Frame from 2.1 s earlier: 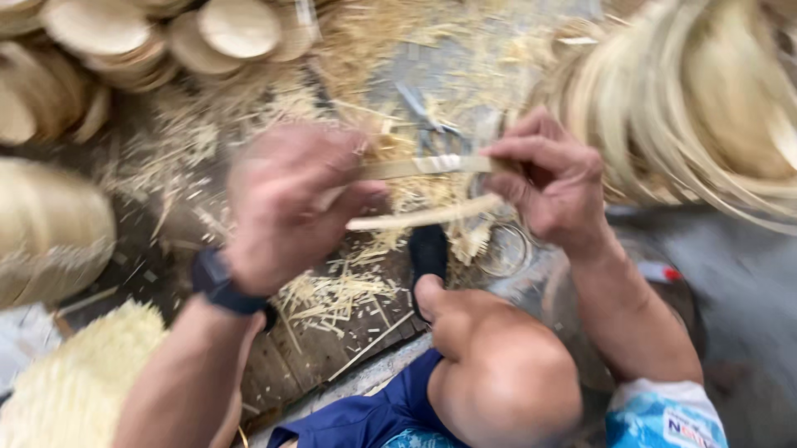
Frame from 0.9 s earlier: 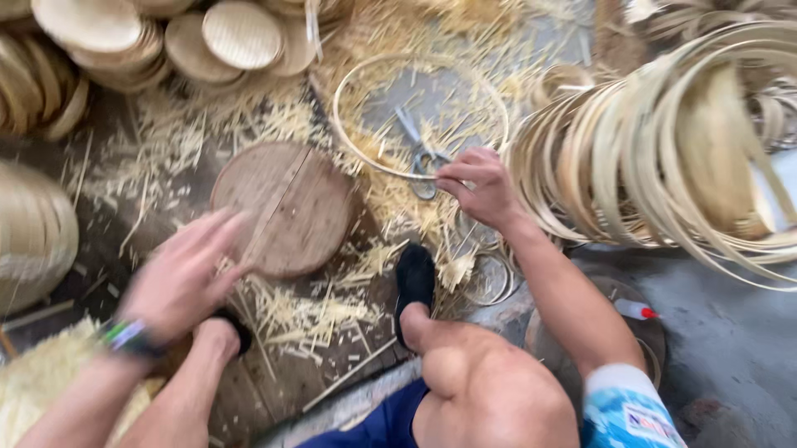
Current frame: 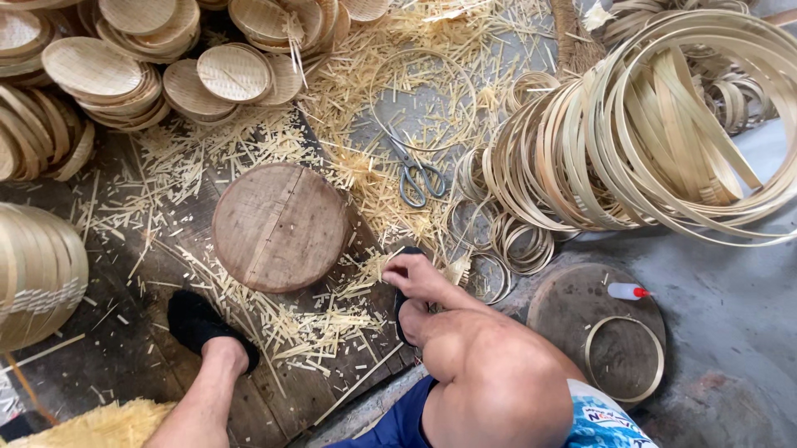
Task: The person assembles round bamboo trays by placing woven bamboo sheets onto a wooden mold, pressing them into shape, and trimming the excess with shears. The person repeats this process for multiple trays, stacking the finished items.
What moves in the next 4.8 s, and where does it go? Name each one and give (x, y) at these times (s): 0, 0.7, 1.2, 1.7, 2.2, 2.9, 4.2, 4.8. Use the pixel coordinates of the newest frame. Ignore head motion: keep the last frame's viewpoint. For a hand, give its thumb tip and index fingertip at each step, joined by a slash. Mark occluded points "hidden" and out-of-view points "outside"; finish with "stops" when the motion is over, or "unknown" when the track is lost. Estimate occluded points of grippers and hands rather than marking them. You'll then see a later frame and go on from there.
thin bamboo hoop: (423, 100) (423, 100) (423, 100) (423, 100) (423, 100) (423, 100) (307, 226) (317, 252)
woven bamboo sheet: hidden (272, 273) (260, 280) (264, 289) (291, 281) (292, 274) (294, 280) (294, 280)
left hand: (253, 361)/(262, 340) (238, 331)/(231, 325) (233, 320)/(220, 323) (233, 328)/(218, 335) (307, 330)/(309, 340) (239, 328)/(222, 330) (159, 316)/(190, 313) (206, 321)/(198, 318)
right hand: (383, 277)/(382, 270) (363, 270)/(371, 266) (340, 255)/(345, 245) (311, 316)/(296, 280) (313, 328)/(296, 293) (396, 205)/(408, 178) (361, 231)/(339, 188) (342, 238)/(341, 223)

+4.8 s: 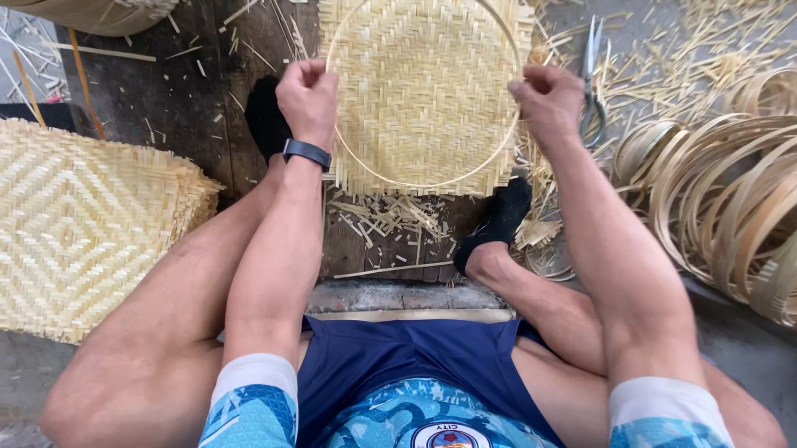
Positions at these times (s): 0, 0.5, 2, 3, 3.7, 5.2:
thin bamboo hoop: (423, 87) (426, 97) (438, 118) (423, 119) (437, 117) (438, 111)
woven bamboo sheet: (423, 90) (423, 90) (438, 96) (426, 109) (442, 111) (441, 106)
left hand: (333, 68)/(326, 59) (347, 99)/(338, 91) (431, 13)/(435, 12) (415, 7)/(409, 21) (373, 21)/(373, 44) (334, 60)/(359, 67)
right hand: (516, 86)/(524, 69) (511, 100)/(515, 87) (390, 190)/(400, 137) (486, 44)/(480, 70) (386, 175)/(395, 133) (536, 98)/(507, 97)

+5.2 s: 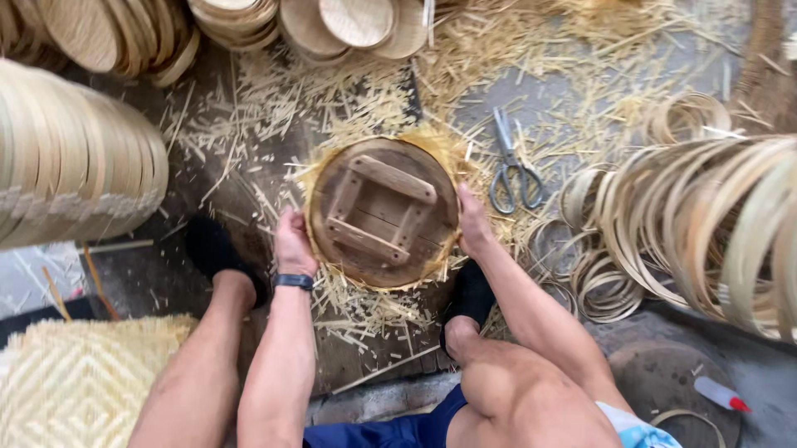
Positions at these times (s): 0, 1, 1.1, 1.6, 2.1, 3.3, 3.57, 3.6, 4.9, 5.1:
thin bamboo hoop: (384, 213) (379, 239) (379, 239) (378, 224) (376, 224) (376, 231) (375, 233) (373, 234) stops
woven bamboo sheet: (384, 209) (380, 237) (380, 237) (378, 222) (376, 221) (373, 229) (373, 231) (370, 231) (370, 239) (367, 238)
round wooden mold: (384, 213) (379, 238) (379, 241) (378, 225) (377, 224) (376, 231) (376, 234) (373, 235) stops
metal shears: (511, 168) (511, 168) (502, 171) (476, 221) (460, 202) (461, 202) (442, 195) (443, 196) (439, 194) (446, 198)
left hand: (286, 201)/(310, 197) (404, 227)/(350, 206) (420, 220)/(360, 204) (422, 240)/(406, 197) (421, 245)/(405, 199) (419, 254)/(381, 219) (420, 257)/(386, 222) (418, 260)/(389, 223) (380, 299)/(394, 254) (413, 253)/(370, 211)
right hand: (461, 179)/(438, 183) (495, 194)/(512, 179) (499, 211)/(521, 194) (477, 238)/(501, 231) (468, 212)/(484, 207) (465, 212)/(484, 200) (452, 206)/(468, 191) (457, 207)/(472, 194) (464, 188)/(467, 186) (466, 199)/(476, 195)

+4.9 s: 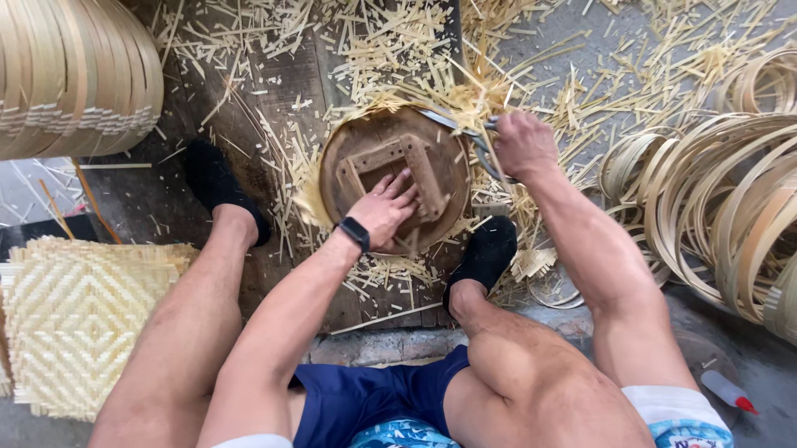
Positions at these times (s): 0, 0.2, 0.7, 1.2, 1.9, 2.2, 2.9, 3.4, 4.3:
metal shears: (476, 134) (484, 140) (492, 138) (477, 131) (482, 133) (475, 129) (491, 146) (489, 137) (575, 111)
left hand: (395, 243)/(416, 197) (437, 200)/(395, 147) (431, 217)/(415, 158) (413, 232)/(427, 174) (440, 204)/(405, 158) (436, 212)/(408, 160) (414, 242)/(426, 183) (402, 245)/(426, 191) (434, 108)/(428, 106)
right hand: (506, 130)/(509, 127) (506, 144)/(518, 140) (503, 140)/(518, 138) (494, 146)/(512, 134) (501, 138)/(516, 139) (498, 130)/(507, 132) (508, 160)/(523, 145) (508, 149)/(520, 135) (469, 172)/(477, 172)

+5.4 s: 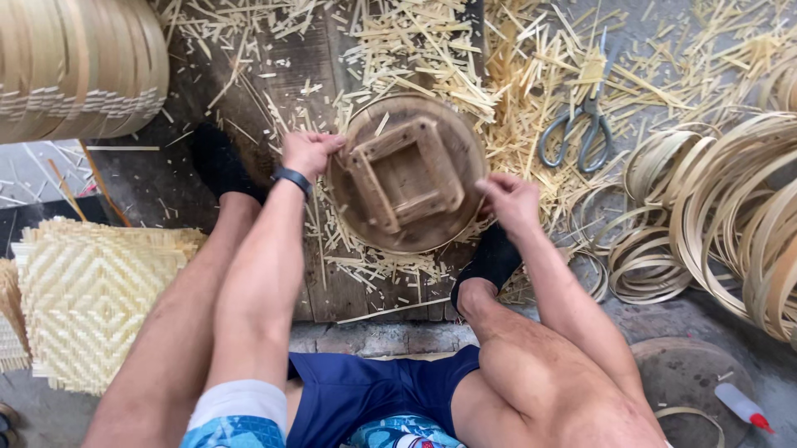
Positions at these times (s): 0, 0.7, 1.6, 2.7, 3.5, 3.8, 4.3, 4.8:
thin bamboo hoop: (407, 173) (415, 154) (348, 99) (403, 91) hidden hidden hidden hidden
woven bamboo sheet: hidden hidden (348, 101) (403, 91) hidden hidden hidden hidden
round wooden mold: (407, 173) (415, 154) (471, 187) (411, 115) stops
woven bamboo sheet: (102, 306) (102, 306) (102, 306) (102, 306) (102, 306) (102, 306) (102, 306) (100, 327)
left hand: (342, 138)/(338, 140) (377, 219)/(369, 219) (282, 124)/(281, 99) (430, 198)/(437, 174) outside outside (228, 296)/(137, 280) (191, 309)/(187, 317)
right hand: (481, 182)/(486, 175) (484, 184)/(487, 185) (548, 184)/(513, 163) (483, 206)/(487, 210) (476, 200)/(481, 202) stops

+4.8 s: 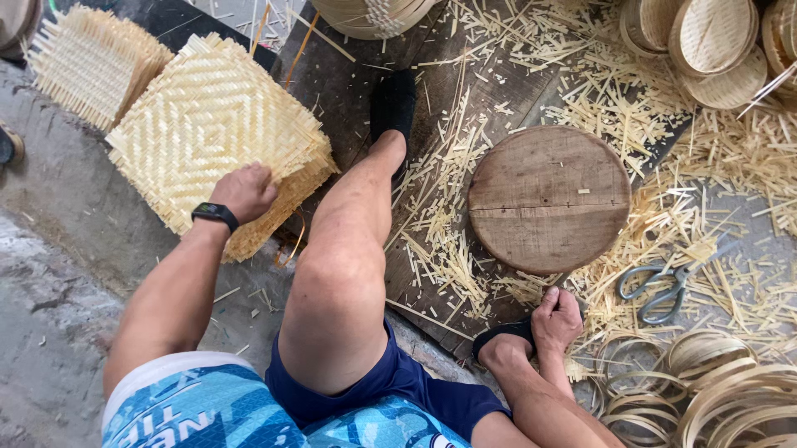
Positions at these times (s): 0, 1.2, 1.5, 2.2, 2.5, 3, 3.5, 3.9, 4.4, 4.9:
woven bamboo sheet: (214, 134) (218, 137) (205, 119) (594, 156) (539, 238) (523, 217) (577, 177) (550, 195) (551, 197) (584, 200)
woven bamboo sheet: hidden hidden (259, 173) (384, 94) (411, 185) (394, 61) (203, 147) (229, 132) stops
left hand: (271, 184)/(259, 188) (263, 177)/(261, 190) (241, 133)/(233, 138) (518, 287)/(513, 276) (507, 326)/(511, 315) (417, 122)/(426, 100) (400, 139)/(405, 113) (404, 131)/(405, 95) (472, 170)/(466, 160) (501, 208)/(497, 211)
right hand: (554, 289)/(551, 293) (554, 290)/(553, 296) (553, 288)/(552, 292) (599, 299)/(576, 289) (621, 273)/(595, 260) (599, 283)/(601, 277) (596, 304)/(587, 285) (574, 263)/(604, 260) (593, 252)/(633, 254) (520, 245)/(546, 220)

